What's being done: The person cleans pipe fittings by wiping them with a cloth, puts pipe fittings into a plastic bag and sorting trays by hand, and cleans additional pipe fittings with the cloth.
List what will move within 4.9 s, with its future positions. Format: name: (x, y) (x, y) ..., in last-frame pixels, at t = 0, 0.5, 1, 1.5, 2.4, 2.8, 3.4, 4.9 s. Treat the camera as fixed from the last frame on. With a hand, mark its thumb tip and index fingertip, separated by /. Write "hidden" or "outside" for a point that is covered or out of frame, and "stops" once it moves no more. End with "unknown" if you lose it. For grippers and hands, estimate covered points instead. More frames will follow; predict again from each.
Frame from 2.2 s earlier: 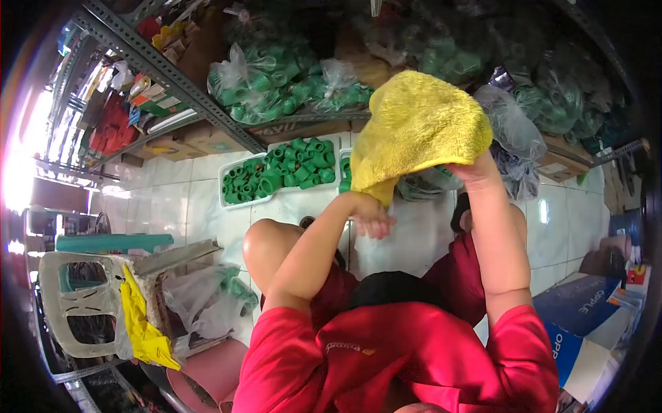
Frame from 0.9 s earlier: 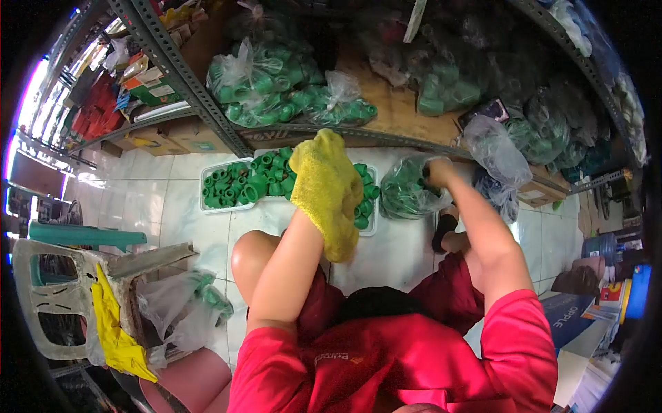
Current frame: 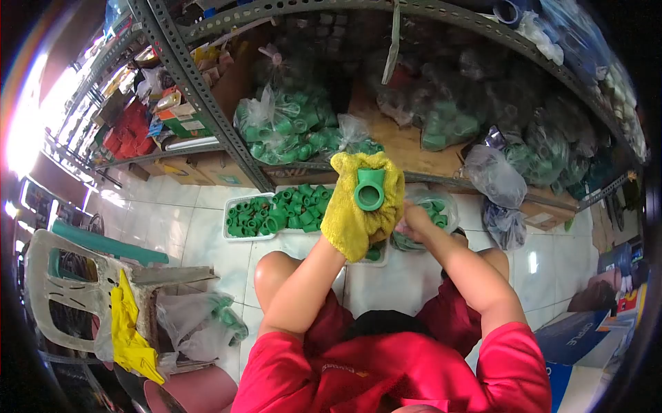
fluffy yellow towel: (357, 215) (351, 203) (374, 183) (373, 201) (370, 197) (374, 191) (382, 205) (375, 198)
green elbow pipe fitting: (369, 189) (357, 159) (341, 160) (391, 173) (360, 147) (352, 151) (389, 168) (390, 168)
left hand: (358, 157)/(382, 167) (333, 150)/(367, 150) (321, 151)/(364, 150) (399, 200)/(397, 187) (350, 164)/(366, 163) (368, 181)/(353, 168) (391, 202)/(385, 192) (397, 204)/(391, 178)
right hand: (401, 202)/(395, 203) (390, 213)/(386, 202) (433, 160)/(415, 156) (392, 189)/(405, 168) (419, 166)/(399, 164) (440, 155)/(426, 139) (408, 183)/(404, 164) (399, 179)/(400, 163)

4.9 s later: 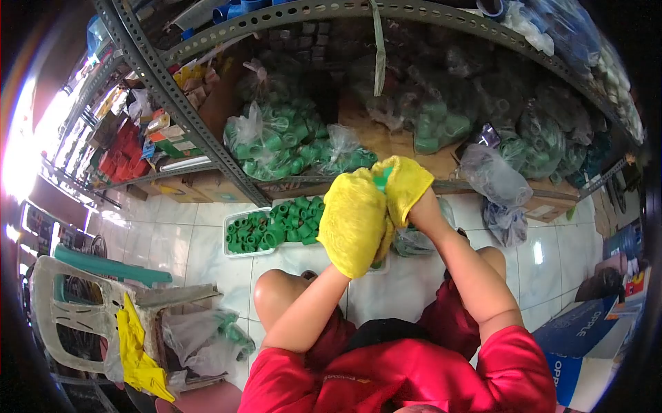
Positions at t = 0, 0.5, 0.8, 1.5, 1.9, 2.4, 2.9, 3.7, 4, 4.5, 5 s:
fluffy yellow towel: (367, 212) (367, 211) (380, 213) (372, 213) (384, 215) (390, 220) (382, 215) (387, 220) (380, 209) (390, 214) (381, 213)
green elbow pipe fitting: (381, 181) (384, 185) (395, 187) (380, 186) (385, 180) (394, 190) (380, 180) (390, 183) (388, 183) (385, 182) (389, 191)
left hand: (390, 217)/(381, 191) (389, 212)/(387, 190) (378, 207)/(380, 194) (372, 215)/(368, 195) (381, 217)/(374, 196) (368, 205)/(375, 192) (384, 216)/(377, 193) (391, 218)/(388, 194) (393, 217)/(389, 191) (369, 201)/(371, 185) (384, 213)/(379, 191)
right hand: (390, 191)/(391, 174) (400, 189)/(394, 174) (408, 178)/(394, 175) (397, 198)/(387, 185) (415, 168)/(399, 167) (410, 178)/(404, 171) (394, 189)/(390, 177) (404, 185)/(400, 172) (393, 193)/(391, 176) (410, 189)/(411, 172) (402, 190)/(396, 178)

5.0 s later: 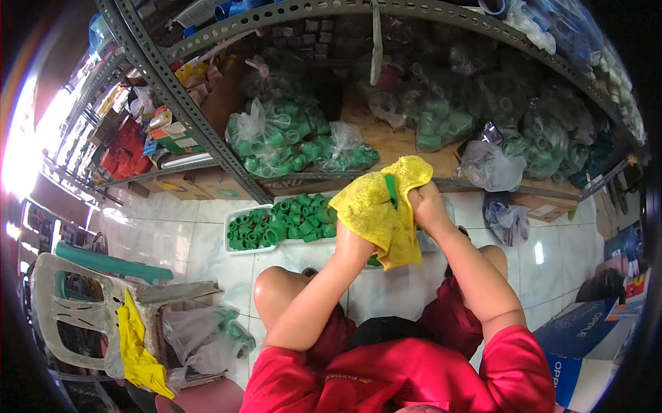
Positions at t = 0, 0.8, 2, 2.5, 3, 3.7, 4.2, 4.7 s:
fluffy yellow towel: (383, 210) (374, 212) (380, 221) (376, 227) (392, 224) (374, 217) (374, 259) (378, 245)
green elbow pipe fitting: (391, 188) (372, 183) (399, 164) (385, 171) (347, 175) (354, 190) (364, 192) (364, 195)
left hand: (385, 210)/(381, 188) (372, 197)/(371, 181) (323, 223)/(324, 215) (292, 188)/(292, 179) (324, 169)/(346, 170) (330, 169)/(353, 172) (343, 181)/(360, 171) (352, 177)/(366, 178)
right hand: (404, 187)/(398, 174) (393, 207)/(387, 187) (405, 177)/(399, 178) (395, 185)/(386, 192) (403, 186)/(390, 189) (368, 231)/(363, 211) (379, 203)/(368, 203) (383, 194)/(368, 197)

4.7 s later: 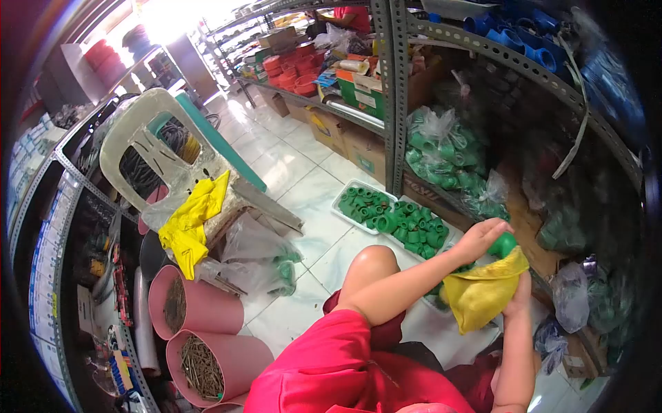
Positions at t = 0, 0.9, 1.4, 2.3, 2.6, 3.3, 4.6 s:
fluffy yellow towel: (484, 288) (469, 291) (487, 282) (465, 297) (481, 278) (493, 271) (492, 267)
left hand: (505, 225)/(509, 233) (495, 209)/(505, 231) (504, 233)/(508, 236) (497, 219)/(505, 232) (495, 228)/(495, 242) (501, 226)/(504, 235) (492, 214)/(498, 230)
right hand: (515, 253)/(502, 248) (499, 266)/(499, 255) (510, 260)/(508, 248) (496, 264)/(491, 254) (480, 278)/(483, 266) (482, 276)/(486, 265) (482, 276)/(488, 259)

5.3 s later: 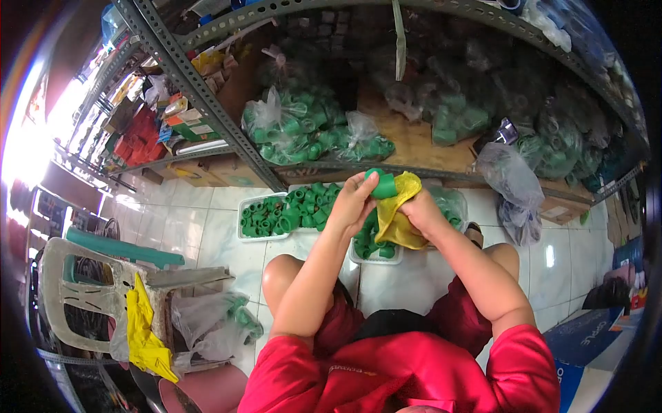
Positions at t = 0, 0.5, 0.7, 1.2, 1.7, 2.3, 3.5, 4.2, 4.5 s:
fluffy yellow towel: (397, 212) (426, 182) (422, 189) (407, 204) (412, 120) (408, 140) stops
green elbow pipe fitting: (381, 184) (342, 162) (384, 183) (385, 188) (317, 167) (405, 159) (429, 154) (367, 181) (346, 193)
smooth bright yellow cloth: (146, 333) (146, 333) (146, 333) (146, 333) (146, 333) (146, 333) (199, 250) (353, 207) (354, 215)
left hand: (371, 173)/(379, 175) (323, 156)/(347, 150) (358, 161)/(378, 151) (369, 173)/(380, 169) (299, 157)/(308, 156) (231, 204)/(225, 197) (161, 244)/(177, 216) (343, 186)/(358, 178) (333, 178)/(361, 171)
right hand: (390, 199)/(388, 191) (458, 165)/(443, 155) (419, 187)/(409, 168) (406, 175)/(402, 161) (407, 107)/(415, 97) (417, 152)/(409, 151) (445, 145)/(432, 145) (371, 221)/(358, 202) (392, 197)/(385, 188)

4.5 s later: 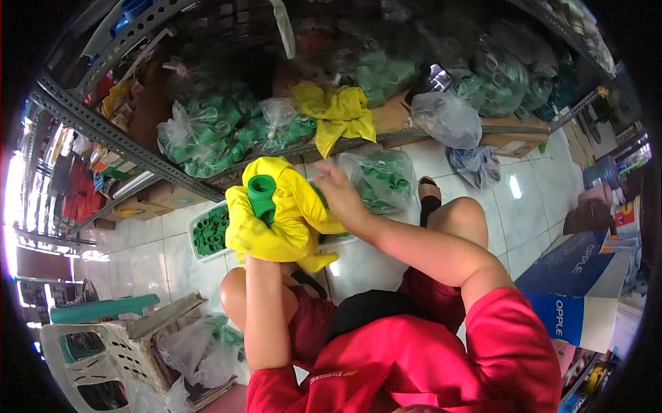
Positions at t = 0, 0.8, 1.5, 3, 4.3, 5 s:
green elbow pipe fitting: (262, 196) (267, 183) hidden (321, 182) hidden hidden
smooth bright yellow cloth: (281, 215) (286, 184) (301, 186) (246, 225) (129, 285) (143, 402)
left hand: (244, 184)/(272, 167) (264, 192)/(269, 178) (286, 205)/(296, 188) (237, 189)/(250, 192) (86, 321)/(67, 317) (120, 335)/(114, 338)
right hand: (322, 180)/(312, 173) (305, 153)/(280, 156) (292, 225)/(278, 209) (321, 172)/(317, 168) (353, 141)/(349, 138) (381, 209)/(385, 159)

